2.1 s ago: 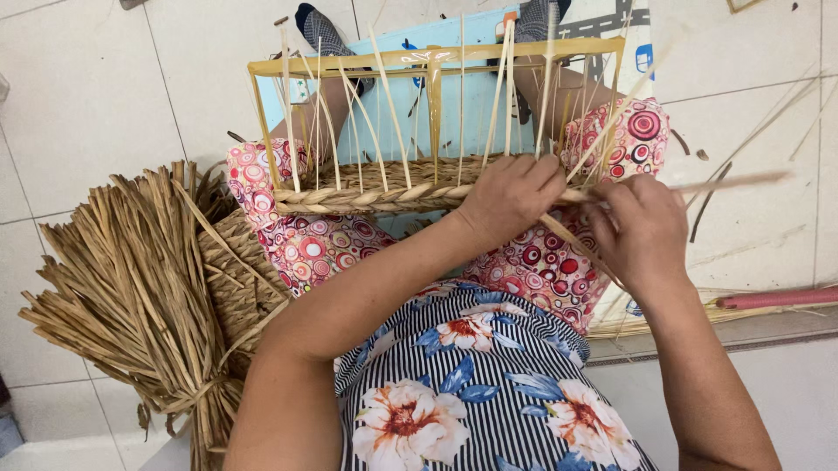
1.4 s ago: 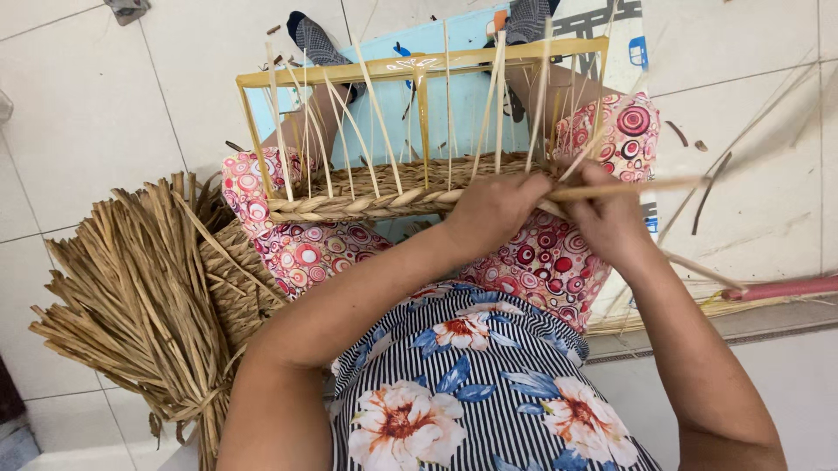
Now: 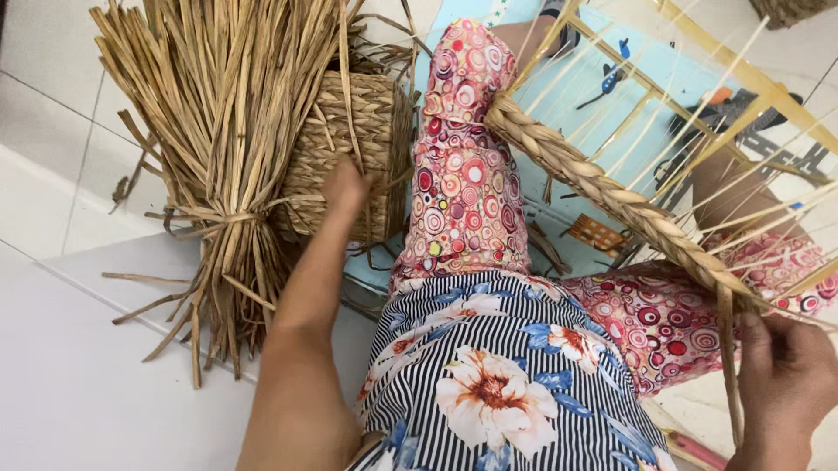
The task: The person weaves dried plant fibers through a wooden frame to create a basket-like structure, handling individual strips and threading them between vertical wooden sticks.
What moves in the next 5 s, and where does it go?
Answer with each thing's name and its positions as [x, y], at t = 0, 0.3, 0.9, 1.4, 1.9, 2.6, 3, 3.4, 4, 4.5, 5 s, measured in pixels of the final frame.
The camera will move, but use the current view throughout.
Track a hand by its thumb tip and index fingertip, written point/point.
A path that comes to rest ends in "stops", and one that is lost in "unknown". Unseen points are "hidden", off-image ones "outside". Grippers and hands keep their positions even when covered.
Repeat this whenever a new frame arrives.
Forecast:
partly woven basket with yellow frame and upright sticks: [674, 164] [685, 157] [673, 155] [677, 158] [697, 165] [697, 165] [679, 171] [670, 164] [687, 169] [673, 161] [667, 162]
dried fiber strip: [347, 85] [347, 85] [347, 85] [405, 118] [557, 175] [716, 336] [734, 361] [716, 323] [777, 352] [738, 363] [740, 366]
left hand: [373, 176]/[350, 171] [377, 166]/[352, 156] [330, 115]/[309, 108] [415, 136]/[414, 139] [525, 135]/[529, 129] [721, 314]/[725, 304] [735, 297]/[749, 293] [740, 286]/[753, 281] [759, 302]/[753, 289] [741, 296]/[751, 292] [764, 298]/[770, 286]
right hand: [757, 333]/[766, 337] [728, 330]/[743, 336] [670, 308]/[686, 313] [646, 288]/[653, 285] [721, 314]/[721, 302] [711, 354]/[745, 334] [777, 345]/[784, 339] [738, 302]/[747, 299] [814, 331]/[837, 332] [787, 331]/[779, 319] [764, 328]/[772, 330]

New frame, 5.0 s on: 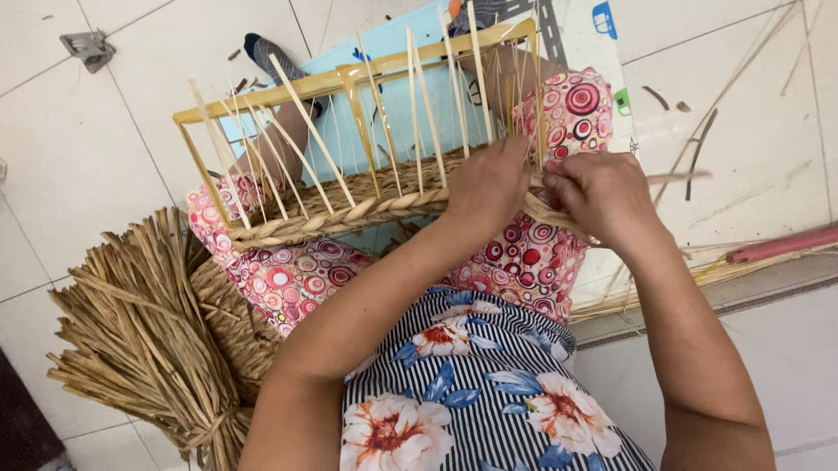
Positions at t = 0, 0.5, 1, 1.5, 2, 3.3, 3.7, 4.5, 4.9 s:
partly woven basket with yellow frame and upright sticks: [369, 147] [371, 145] [370, 150] [374, 153] [373, 151] [373, 150] [375, 147] [363, 135] [403, 117]
dried fiber strip: [576, 220] [705, 173] [628, 90] [697, 99] [685, 84] [646, 155] [721, 172] [614, 149] [394, 436]
left hand: [522, 167]/[519, 152] [535, 171]/[529, 159] [538, 167]/[533, 157] [544, 178]/[540, 168] [536, 176]/[535, 163] [541, 167]/[534, 166] [555, 155]/[567, 142] [544, 126]/[551, 120] [364, 167]/[364, 152]
right hand: [551, 182]/[560, 177] [562, 180]/[574, 173] [542, 192]/[553, 179] [542, 132]/[542, 132] [570, 172]/[562, 138] [648, 138]/[655, 138] outside/[808, 175] [633, 129]/[629, 116] [609, 137]/[607, 126]

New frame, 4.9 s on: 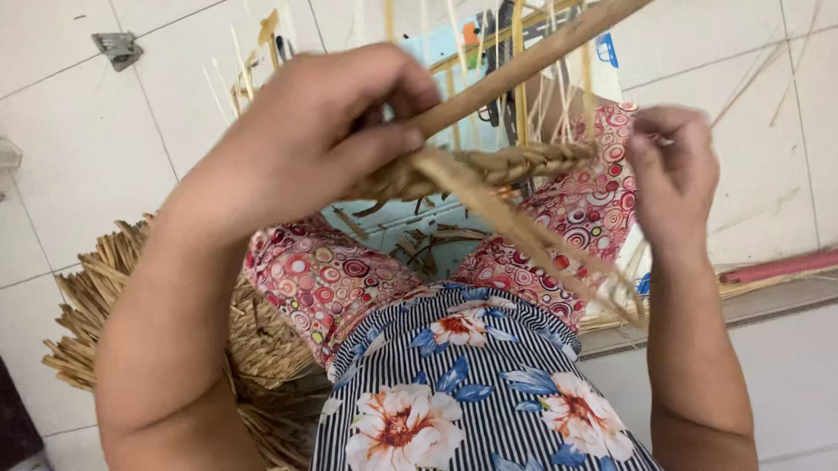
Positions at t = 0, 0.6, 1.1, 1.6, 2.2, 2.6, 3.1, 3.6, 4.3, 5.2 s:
partly woven basket with yellow frame and upright sticks: [432, 111] [432, 137] [438, 144] [436, 142] [425, 128] [454, 128] [412, 125] [408, 142] [401, 138] [401, 138]
tied bundle of dried plant fibers: [111, 307] [111, 307] [111, 307] [111, 307] [111, 307] [111, 307] [147, 358] [177, 349] [193, 334] [185, 338]
dried fiber strip: [524, 235] [407, 294] [428, 292] [420, 282] [421, 281] [437, 295] [364, 245] stops
left hand: [408, 139]/[409, 125] [325, 230]/[325, 212] [351, 241]/[345, 235] [350, 232]/[342, 232] [341, 236]/[338, 226] [361, 216]/[358, 216] [185, 391]/[171, 401] [216, 366]/[195, 363] [259, 324]/[249, 332] [264, 325]/[234, 330]
right hand: [620, 144]/[619, 133] [517, 133]/[518, 119] [488, 158]/[504, 132] [386, 221]/[377, 216] [371, 210]/[361, 202] [388, 230]/[387, 219] [376, 221]/[381, 210] [324, 270]/[315, 257] [270, 342]/[272, 313] [303, 326]/[288, 318]

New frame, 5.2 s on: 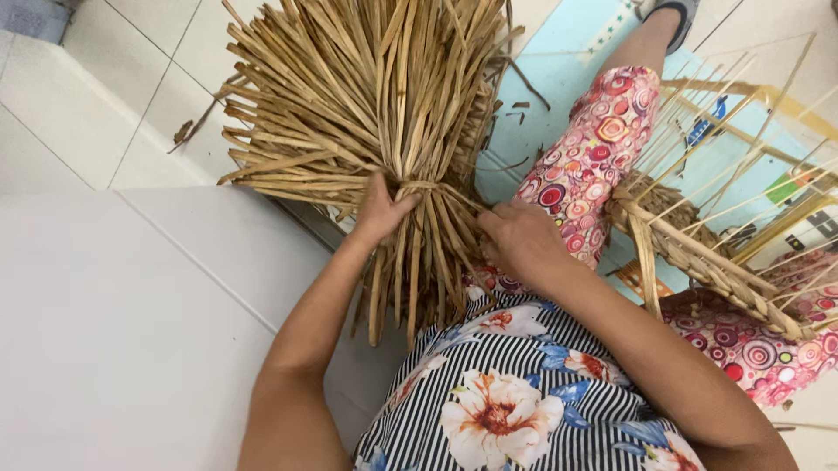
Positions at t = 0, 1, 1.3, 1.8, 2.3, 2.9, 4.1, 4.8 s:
tied bundle of dried plant fibers: [386, 144] [390, 140] [389, 134] [382, 135] [386, 137] [394, 140] [335, 148] [375, 167]
left hand: [419, 193]/[384, 164] [456, 180]/[450, 173] [454, 186]/[453, 174] [451, 187]/[449, 176] [453, 190]/[445, 181] [384, 179]/[392, 201] [330, 248]/[316, 240] [410, 278]/[373, 253]
right hand: [490, 251]/[485, 231] [512, 202]/[511, 184] [483, 211]/[489, 184] [464, 209]/[472, 185] [519, 148]/[503, 126] [431, 250]/[465, 204] [439, 224]/[435, 188] [481, 268]/[473, 233]

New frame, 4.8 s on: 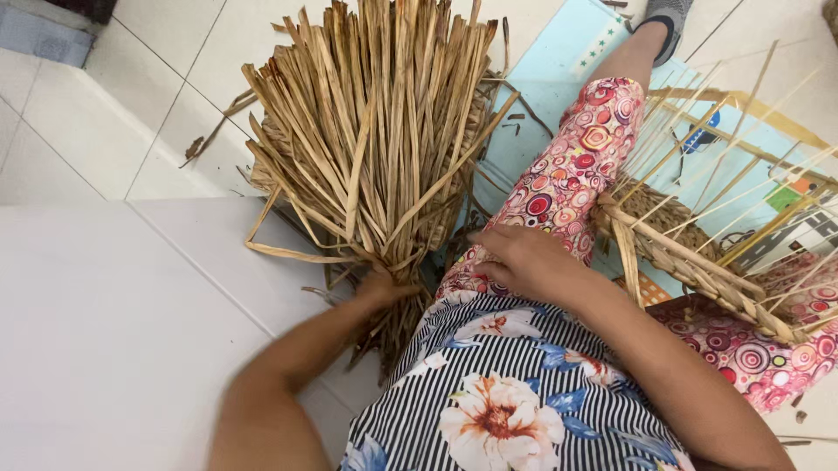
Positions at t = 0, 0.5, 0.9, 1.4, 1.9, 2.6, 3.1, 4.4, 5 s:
partly woven basket with yellow frame and upright sticks: [727, 220] [727, 220] [727, 220] [727, 220] [727, 220] [742, 252] [734, 254] [730, 251] [729, 248]
tied bundle of dried plant fibers: [380, 177] [392, 159] stops
dried fiber strip: [631, 268] [631, 268] [631, 268] [631, 268] [631, 268] [631, 268] [778, 414] hidden hidden
long bent dried fiber strip: hidden [346, 111] [330, 133] [604, 233] [765, 291] outside outside [837, 432] [767, 429]
left hand: [414, 285]/[378, 261] [339, 139]/[331, 142] [344, 106]/[359, 92] [583, 223]/[586, 188] [641, 190]/[640, 185] [657, 273]/[661, 267] [631, 265]/[635, 258] [654, 257]/[647, 248] [652, 257]/[657, 253]
right hand: [481, 272]/[472, 238] [558, 275]/[555, 240] [574, 250]/[563, 218] [599, 257]/[592, 251] [837, 363]/outside [679, 298]/[688, 285] [655, 270]/[663, 257] [735, 315]/[752, 303] [691, 278]/[655, 287]

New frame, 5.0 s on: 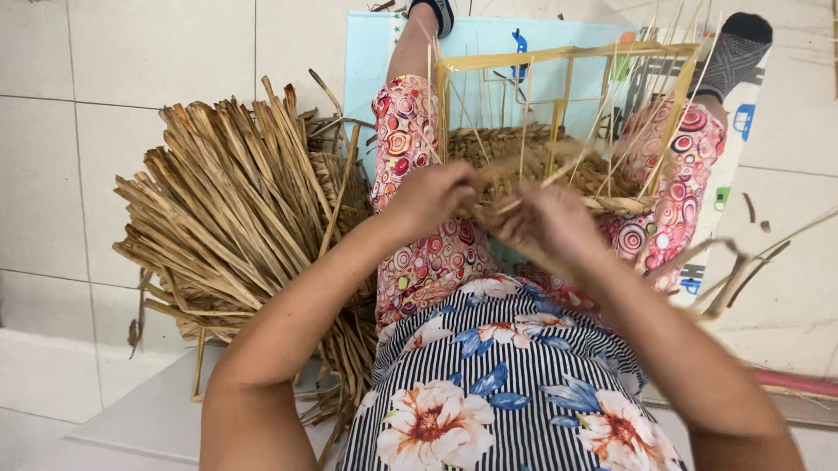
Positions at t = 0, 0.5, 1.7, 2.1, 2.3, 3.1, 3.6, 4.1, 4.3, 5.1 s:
long bent dried fiber strip: [628, 281] [603, 162] [626, 210] [692, 180] [675, 173] [646, 221] [682, 179] [678, 175] [691, 169] [657, 198]
left hand: [473, 195]/[474, 189] [470, 199]/[476, 191] [485, 193]/[489, 179] [486, 216]/[490, 203] [492, 210]/[489, 199] [497, 198]/[506, 192] [491, 196]/[488, 199] [500, 204]/[504, 196] [511, 205]/[508, 198] [510, 198]/[511, 189]
right hand: [503, 196]/[489, 219] [542, 191]/[562, 131] [726, 233]/[743, 197] [545, 204]/[540, 189] [521, 220]/[511, 204] [519, 223]/[502, 229] [537, 219]/[532, 206] [537, 238]/[543, 224] [544, 190]/[548, 161] [549, 223]/[535, 213]

